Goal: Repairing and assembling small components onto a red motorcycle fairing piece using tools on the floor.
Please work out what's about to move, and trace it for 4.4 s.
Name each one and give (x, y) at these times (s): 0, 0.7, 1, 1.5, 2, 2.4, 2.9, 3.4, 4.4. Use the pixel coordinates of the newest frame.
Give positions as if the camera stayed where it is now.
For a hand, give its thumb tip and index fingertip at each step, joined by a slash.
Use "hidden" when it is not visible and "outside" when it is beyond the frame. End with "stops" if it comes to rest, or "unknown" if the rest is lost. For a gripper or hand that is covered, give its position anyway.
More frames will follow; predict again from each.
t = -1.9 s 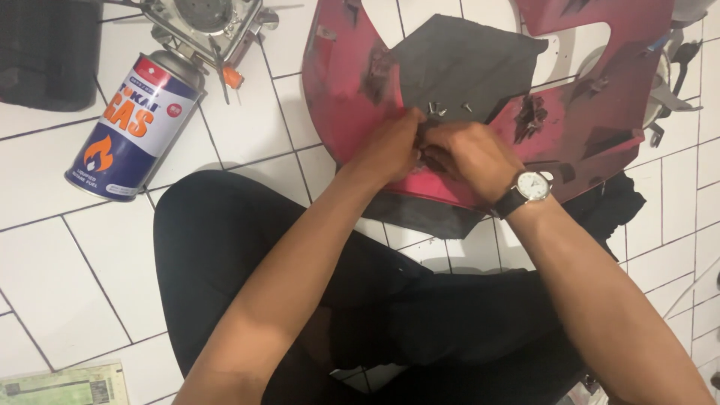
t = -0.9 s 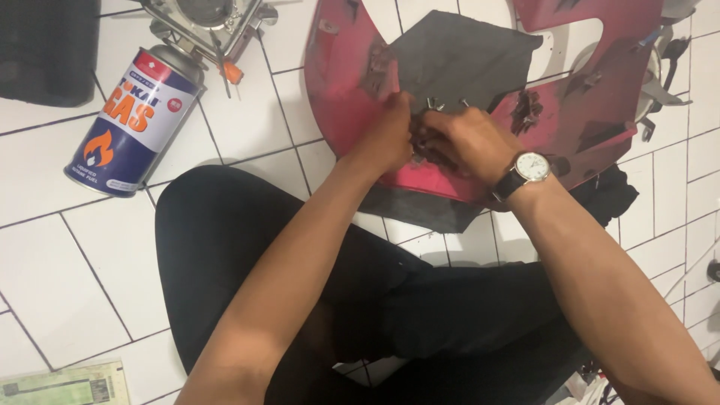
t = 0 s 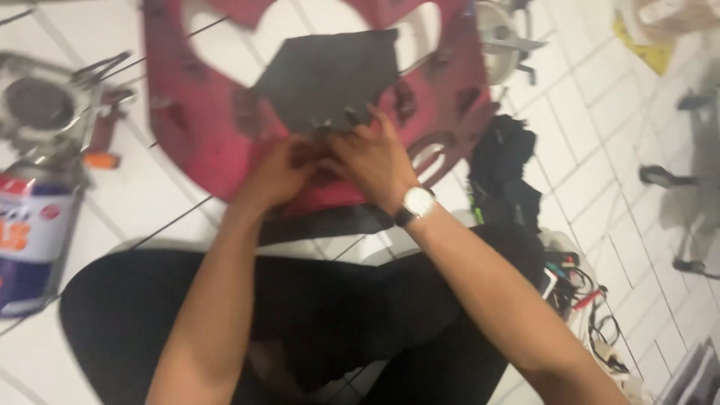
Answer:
red motorcycle fairing: (343, 169) (343, 169) (343, 169) (343, 169) (343, 169) (343, 169) (343, 169) (343, 169) (365, 122)
long dark-handled screwdriver: hidden hidden hidden (450, 56) (387, 64) (381, 62) (380, 57) (393, 62) (368, 56)
small black latch component: (323, 158) (348, 162) (348, 158) stops
left hand: (318, 163)/(319, 151) (326, 161)/(324, 152) (329, 159)/(330, 152) (325, 153)/(327, 148) (323, 153)/(327, 148) (323, 152)/(327, 147) (325, 152)/(327, 146) (324, 153)/(325, 145) (338, 169)/(331, 145)
right hand: (326, 162)/(328, 139) (551, 224)/(555, 218) unknown

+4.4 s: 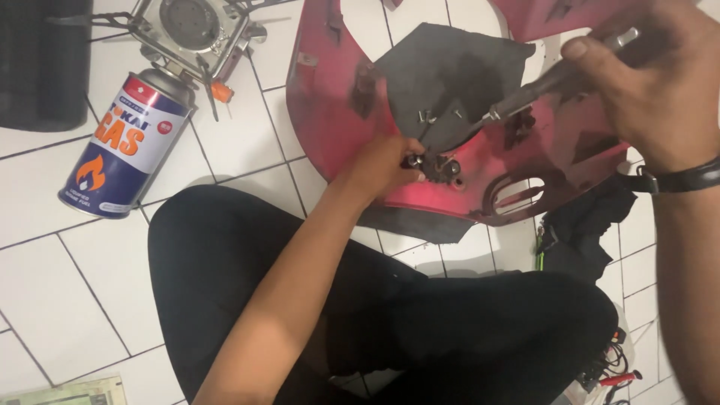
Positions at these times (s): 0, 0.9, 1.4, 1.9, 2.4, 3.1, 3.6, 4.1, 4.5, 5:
red motorcycle fairing: (475, 149) (485, 162) (492, 164) (499, 153) (499, 155) (499, 152) (503, 148) (497, 148) stops
long dark-handled screwdriver: (529, 93) (542, 129) (534, 142) (531, 169) (520, 173) (511, 177) (525, 166) (511, 170) (518, 165) (514, 165)
small black latch component: (435, 168) (443, 175) (439, 179) (448, 171) stops
left hand: (421, 180)/(421, 154) (442, 194)/(430, 160) (437, 199)/(432, 164) (442, 189)/(440, 157) stops
right hand: (576, 49)/(588, 38) (546, 134)/(536, 129) (531, 147)/(549, 142) (533, 213)/(506, 175) (514, 208)/(504, 164) (518, 232)/(491, 172) (532, 177)/(519, 175) (530, 189)/(483, 165) (505, 181)/(494, 155) (506, 208)/(497, 164)

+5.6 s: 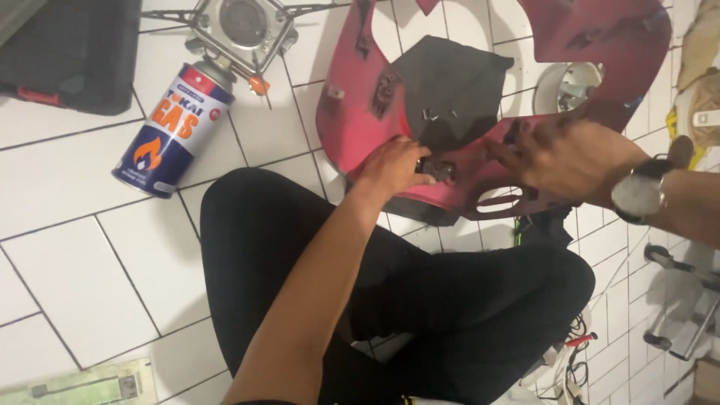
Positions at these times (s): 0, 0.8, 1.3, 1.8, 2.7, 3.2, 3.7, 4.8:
red motorcycle fairing: (478, 146) (478, 150) (474, 147) (473, 146) (470, 152) (469, 151) (466, 154) (461, 152)
long dark-handled screwdriver: (506, 154) (507, 152) (500, 153) (498, 157) (492, 151) (493, 151) (494, 153) (488, 153)
right hand: (518, 204)/(487, 134) (488, 156)/(483, 153) (489, 170)/(490, 159) (523, 182)/(493, 148) (476, 165)/(498, 164) (500, 161)/(493, 128) (484, 165)/(490, 165) (475, 177)/(484, 151)

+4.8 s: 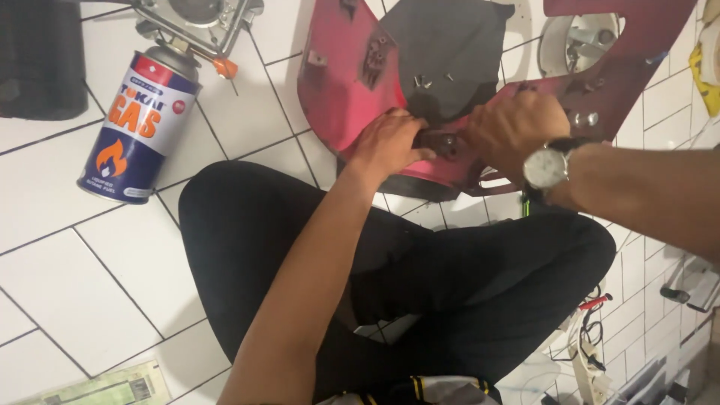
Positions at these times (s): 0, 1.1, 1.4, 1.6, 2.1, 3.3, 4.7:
red motorcycle fairing: (467, 126) (482, 103) (470, 107) (468, 105) (469, 106) (440, 125) outside
long dark-handled screwdriver: (495, 126) (468, 101) (453, 108) (450, 105) (455, 106) (449, 83) (659, 277)
small black latch component: (440, 144) (427, 129) (422, 127) (422, 122) (421, 128) (412, 109) hidden
left hand: (432, 157)/(424, 126) (420, 152)/(417, 118) (405, 147)/(413, 116) (406, 137)/(415, 112) (398, 137)/(407, 111) (403, 139)/(405, 133) (477, 103)/(471, 80)
right hand: (481, 153)/(491, 124) (437, 141)/(452, 119) (421, 131)/(434, 118) (423, 126)/(433, 115) (419, 131)/(432, 119) (425, 120)/(438, 90) (562, 194)/(597, 148)

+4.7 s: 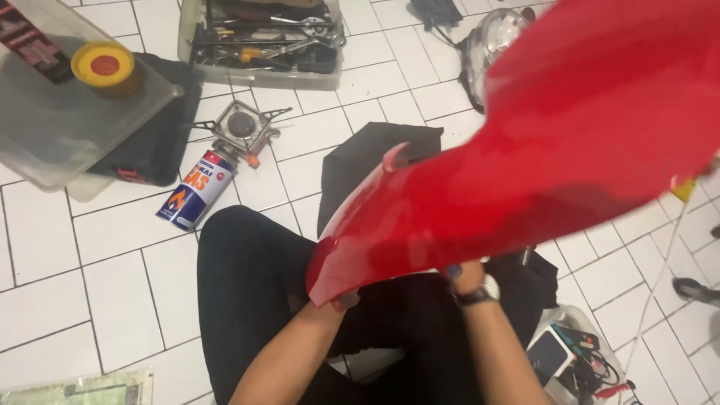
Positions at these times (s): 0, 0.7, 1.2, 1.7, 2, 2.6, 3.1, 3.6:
red motorcycle fairing: (529, 158) (505, 152) (506, 164) (500, 217) (493, 236) (486, 277) (483, 195) (479, 190)
left hand: (385, 192)/(384, 184) (382, 200)/(378, 189) (376, 205)/(371, 198) (367, 206)/(363, 197) (332, 220)/(328, 210) (383, 212)/(378, 199) (393, 204)/(387, 188) (404, 200)/(403, 187)
right hand: (458, 228)/(466, 197) (411, 209)/(425, 183) (417, 220)/(421, 212) (421, 220)/(426, 211) (440, 235)/(445, 226) (443, 232)/(449, 218) (457, 229)/(462, 210) (476, 212)/(479, 195)

